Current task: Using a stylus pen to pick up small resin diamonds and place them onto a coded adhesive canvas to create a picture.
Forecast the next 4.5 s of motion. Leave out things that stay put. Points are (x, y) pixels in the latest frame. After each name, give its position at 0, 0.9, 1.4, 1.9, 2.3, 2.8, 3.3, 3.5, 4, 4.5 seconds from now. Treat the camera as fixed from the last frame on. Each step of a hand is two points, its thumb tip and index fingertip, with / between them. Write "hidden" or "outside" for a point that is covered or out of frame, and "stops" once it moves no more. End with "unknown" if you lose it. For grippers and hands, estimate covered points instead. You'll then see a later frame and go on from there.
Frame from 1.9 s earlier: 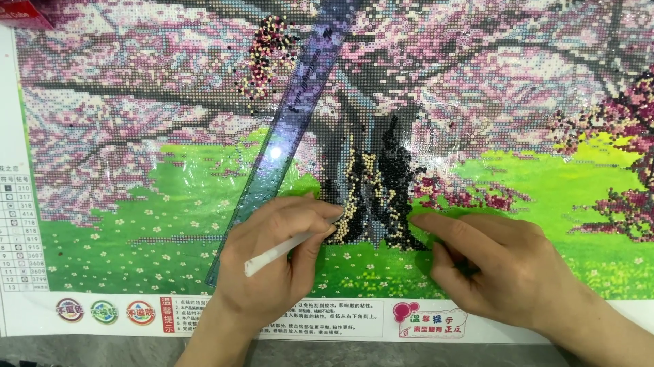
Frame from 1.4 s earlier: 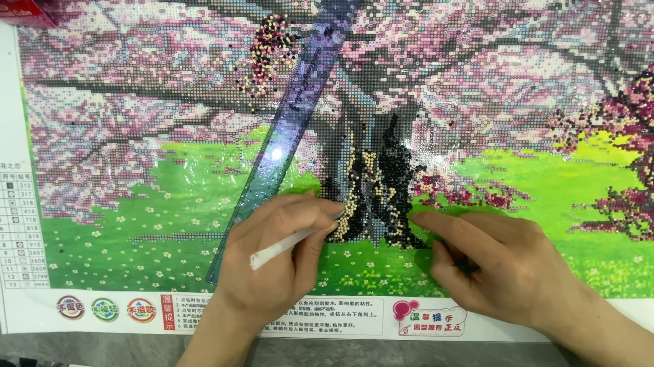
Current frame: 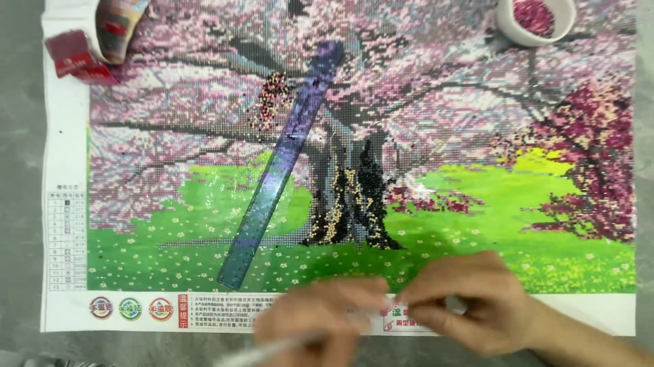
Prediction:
white stylus pen: (307, 338) outside (385, 358) (383, 340) (283, 290) (325, 290) (360, 289) stops
left hand: (346, 338)/(368, 327) outside outside (379, 352)/(382, 346) (343, 275)/(339, 267) (331, 273)/(344, 256) (372, 277)/(372, 278) stops
right hand: (411, 312)/(401, 300) (442, 346)/(433, 326) (435, 339)/(427, 320) (430, 328)/(418, 312) (438, 283)/(428, 263) (400, 287)/(392, 278) (395, 298)/(383, 286) stops

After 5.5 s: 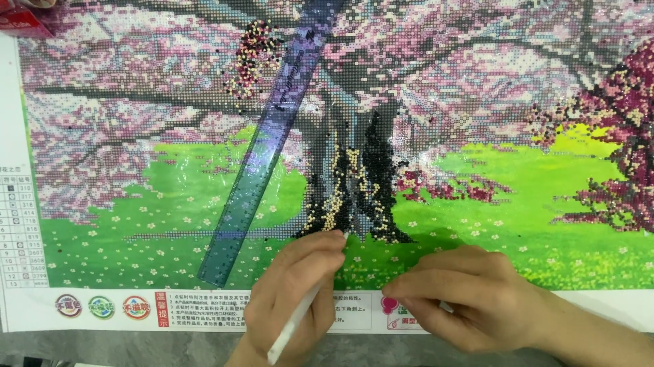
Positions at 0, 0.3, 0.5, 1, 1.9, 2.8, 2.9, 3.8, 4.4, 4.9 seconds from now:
white stylus pen: (308, 299) (320, 303) (305, 297) (371, 160) (412, 189) (395, 173) (360, 167) (358, 280) (349, 283) (364, 284)
left hand: (331, 264)/(338, 254) (335, 261)/(341, 254) (330, 263)/(338, 256) (353, 197)/(372, 163) (358, 207)/(397, 183) (361, 204)/(378, 179) (347, 203)/(358, 180) (374, 278)/(372, 269) (354, 274)/(358, 258) (377, 271)/(375, 265)
right hand: (403, 299)/(387, 290) (404, 298)/(387, 287) (403, 298)/(386, 287) (400, 297)/(382, 283) (395, 292)/(380, 278) (397, 293)/(380, 276) (397, 293)/(379, 276) (399, 288)/(385, 276) (402, 288)/(383, 277) (402, 287)/(389, 281)

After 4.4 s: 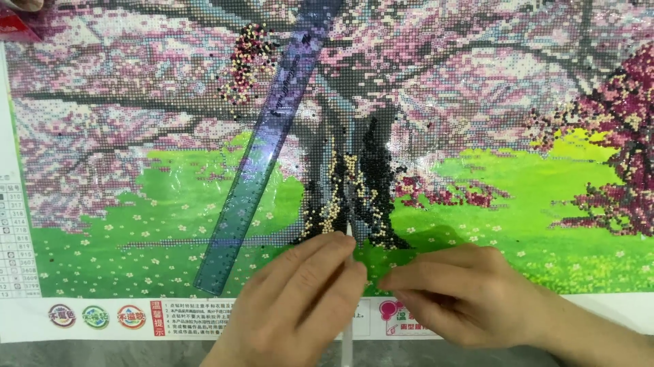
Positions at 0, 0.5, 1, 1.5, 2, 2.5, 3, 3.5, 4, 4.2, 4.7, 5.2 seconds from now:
white stylus pen: (348, 294) (364, 294) (367, 289) (366, 289) (297, 272) (322, 167) (329, 170) (316, 274) (328, 305) stops
left hand: (354, 284)/(357, 268) (377, 281)/(375, 274) (379, 274)/(376, 270) (383, 280)/(377, 268) (318, 242)/(334, 228) (333, 207)/(341, 177) (334, 205)/(342, 178) (340, 258)/(341, 240) (343, 286)/(340, 279) stops
right hand: (402, 297)/(383, 285) (402, 295)/(389, 289) (402, 296)/(387, 289) (401, 295)/(387, 289) (398, 299)/(381, 289) (393, 273)/(360, 240) (389, 275)/(353, 223) (391, 277)/(356, 237) (391, 276)/(356, 239) (392, 276)/(358, 241) (391, 275)/(359, 247) (391, 275)/(361, 249)

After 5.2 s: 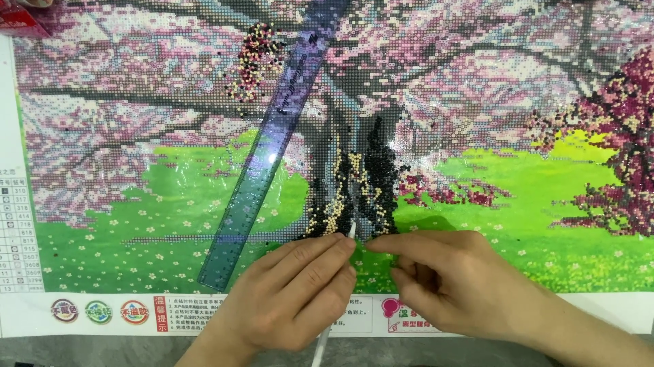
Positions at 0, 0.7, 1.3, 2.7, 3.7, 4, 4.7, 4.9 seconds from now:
white stylus pen: (334, 298) (330, 298) (347, 238) (319, 264) (319, 254) (320, 252) (319, 247) (322, 253)
left hand: (351, 279)/(346, 275) (345, 280)/(346, 273) (366, 251)/(371, 230) (352, 255)/(355, 249) (352, 250)/(356, 238) stops
right hand: (395, 272)/(366, 245) (394, 272)/(366, 248) (399, 269)/(378, 259) stops

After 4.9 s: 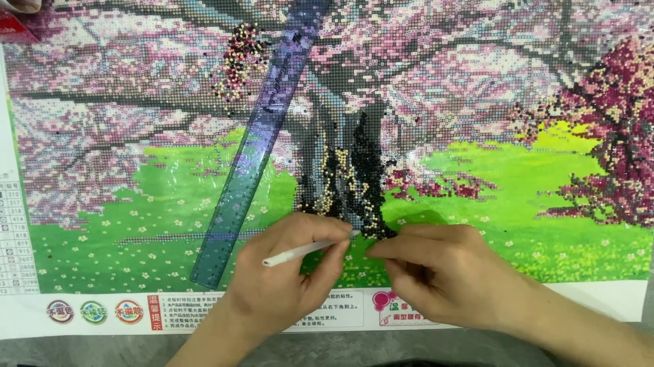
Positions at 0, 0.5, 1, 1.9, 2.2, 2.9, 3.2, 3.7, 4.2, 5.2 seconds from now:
white stylus pen: (310, 248) (310, 251) (304, 244) (301, 272) (306, 262) (300, 247) (300, 248) (300, 248) (294, 247) (306, 253)
left hand: (342, 244)/(343, 234) (343, 245)/(343, 237) (340, 246)/(342, 233) (335, 270)/(335, 254) (337, 260)/(338, 246) (335, 253)/(330, 239) (335, 252)/(331, 239) (335, 253)/(330, 239) (333, 252)/(328, 239) (348, 255)/(347, 240)
right hand: (389, 262)/(367, 255) (388, 263)/(368, 254) (388, 265)/(367, 255) (392, 275)/(371, 271) (389, 271)/(365, 260) (389, 270)/(363, 259) (388, 271)/(357, 255) (388, 270)/(358, 252) (390, 270)/(356, 252) (399, 303)/(387, 282)

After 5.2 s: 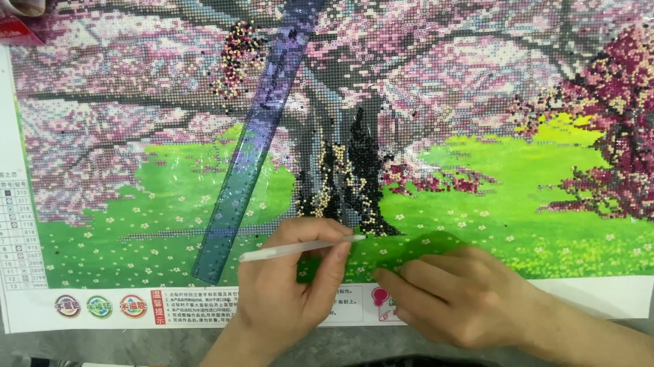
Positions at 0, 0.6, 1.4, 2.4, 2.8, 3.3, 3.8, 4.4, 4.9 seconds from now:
white stylus pen: (301, 247) (348, 245) (383, 248) (328, 214) (329, 215) (378, 183) (398, 179) stops
left hand: (342, 248)/(342, 233) (374, 243)/(381, 231) (396, 239)/(400, 231) (366, 223)/(368, 213) (364, 224)/(367, 215) (384, 215)/(396, 193) (387, 211)/(405, 188) (389, 211)/(403, 191) (387, 213)/(400, 200)
right hand: (395, 297)/(383, 276) (421, 275)/(411, 246) (424, 258)/(411, 238) (427, 254)/(406, 231) (427, 250)/(405, 228) (426, 248)/(404, 227) (427, 247)/(404, 229) stops

